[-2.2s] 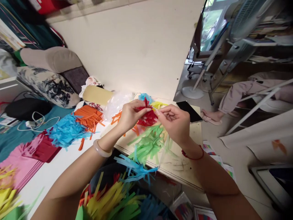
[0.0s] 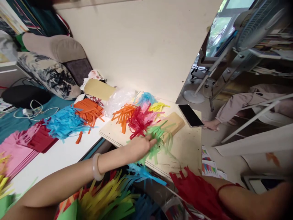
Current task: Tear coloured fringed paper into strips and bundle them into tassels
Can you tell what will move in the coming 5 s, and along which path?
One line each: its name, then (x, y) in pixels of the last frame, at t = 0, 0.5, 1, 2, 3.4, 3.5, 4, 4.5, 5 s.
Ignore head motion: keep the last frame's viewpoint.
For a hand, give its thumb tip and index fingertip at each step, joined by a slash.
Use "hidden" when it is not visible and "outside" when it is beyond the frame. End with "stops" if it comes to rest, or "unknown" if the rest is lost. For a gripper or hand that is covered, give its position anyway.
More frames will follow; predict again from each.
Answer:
red paper tassel: hidden (179, 195) (159, 177) stops
pink paper tassel: (146, 108) (146, 108) (145, 100) (145, 88) (146, 124) (146, 125) (145, 127) (147, 126) (157, 136)
thin white ribbon string: hidden (197, 187) (205, 171) (233, 122) (167, 154) stops
left hand: (149, 147)/(154, 141) (176, 211)/(173, 218) (150, 119)/(153, 122) (141, 89)/(143, 79) (140, 126)/(133, 125) (139, 127)/(134, 127) (140, 130)/(136, 129) (139, 131)/(135, 131) (140, 137)/(149, 121)

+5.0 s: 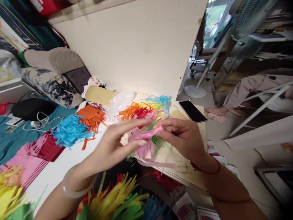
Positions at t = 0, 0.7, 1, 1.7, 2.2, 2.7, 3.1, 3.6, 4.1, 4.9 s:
pink paper tassel: (146, 141) (146, 155) (145, 158) (143, 158) (145, 159) (142, 155) (143, 157) (142, 158) (143, 160) (145, 159)
thin white ribbon string: (168, 156) (166, 156) (165, 157) (160, 129) (154, 139) (153, 140) (154, 142) hidden hidden (162, 133)
left hand: (140, 140)/(146, 122) (150, 143)/(155, 127) (150, 144)/(157, 128) (145, 140)/(148, 125) (149, 145)/(154, 130) (146, 147)/(151, 129) (147, 149)/(153, 134) (149, 150)/(156, 136) (148, 151)/(157, 136) (153, 150)/(158, 129)
right hand: (155, 130)/(153, 129) (154, 135)/(148, 131) (154, 136)/(149, 137) (160, 132)/(153, 118) (154, 140)/(146, 120) (156, 142)/(146, 125) (155, 143)/(145, 126) (156, 145)/(145, 127) (154, 146)/(150, 139) (161, 125)/(162, 128)

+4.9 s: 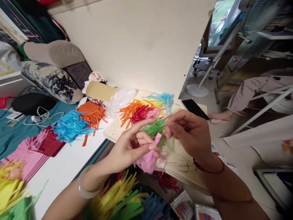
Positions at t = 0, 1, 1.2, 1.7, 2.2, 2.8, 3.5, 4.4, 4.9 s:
pink paper tassel: (148, 158) (147, 155) (145, 157) (148, 158) (147, 160) (139, 179) (143, 178) (143, 172) (147, 179)
thin white ribbon string: (167, 131) (156, 138) (156, 136) (153, 139) (152, 140) (153, 147) (158, 153) (159, 162) (159, 167)
left hand: (156, 149)/(162, 128) (145, 147)/(150, 141) (142, 142)/(142, 122) (145, 146)/(150, 132) (146, 148)/(153, 133) (145, 158)/(150, 139) (153, 160)/(158, 144) (143, 156)/(144, 132) (146, 151)/(152, 133)
right hand: (167, 123)/(167, 127) (160, 121)/(156, 128) (158, 133)/(158, 139) (156, 139)/(159, 148) (154, 141)/(155, 146) (156, 148)/(159, 156) (163, 154)/(169, 162) (152, 147)/(150, 144) (155, 142)/(154, 148)

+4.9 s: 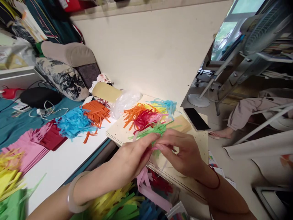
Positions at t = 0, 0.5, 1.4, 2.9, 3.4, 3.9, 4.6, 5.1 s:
pink paper tassel: (146, 182) (157, 191) (173, 204) stops
green paper tassel: (156, 130) (156, 130) (156, 130) hidden hidden hidden hidden (158, 165)
thin white ribbon string: (163, 167) (201, 167) (187, 177) hidden hidden hidden hidden outside
right hand: (160, 144)/(159, 149) outside/(275, 149) (191, 140)/(184, 139) (217, 219)/(210, 186) unknown

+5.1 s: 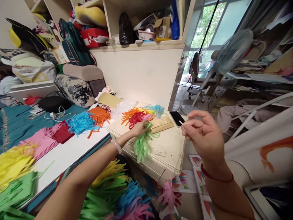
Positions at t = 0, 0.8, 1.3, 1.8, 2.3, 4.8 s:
green paper tassel: (143, 142) (150, 137) stops
yellow paper tassel: (148, 111) (151, 104) (152, 123) (144, 113) (112, 154) (153, 187)
thin white ribbon string: (179, 147) (180, 143) (178, 153) (170, 153) (151, 182) (176, 151)
left hand: (146, 130)/(149, 123) (150, 94)/(150, 96) (149, 124)/(153, 125) (141, 108)/(143, 109) (130, 138)/(132, 137) (151, 123)/(151, 124)
right hand: (184, 123)/(187, 117) (181, 126)/(182, 124) (175, 130)/(175, 129) (163, 120)/(163, 122) (134, 134)/(136, 139) (182, 122)/(182, 123)

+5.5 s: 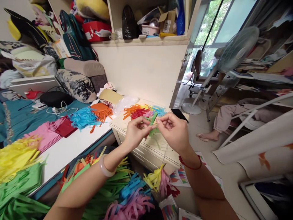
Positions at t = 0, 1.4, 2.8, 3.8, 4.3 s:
green paper tassel: (154, 127) (150, 175) (150, 175) (150, 175) hidden
orange paper tassel: (132, 111) hidden (130, 170) (141, 152) hidden
thin white ribbon string: (165, 153) (175, 138) hidden (156, 167) (194, 131)
left hand: (158, 127)/(149, 127) (141, 106)/(140, 105) (139, 144)/(134, 149) (143, 136)/(142, 143) unknown
right hand: (158, 120)/(160, 124) (173, 132)/(173, 136) (132, 143)/(134, 152) (142, 137)/(140, 139) (238, 88)/(225, 100)

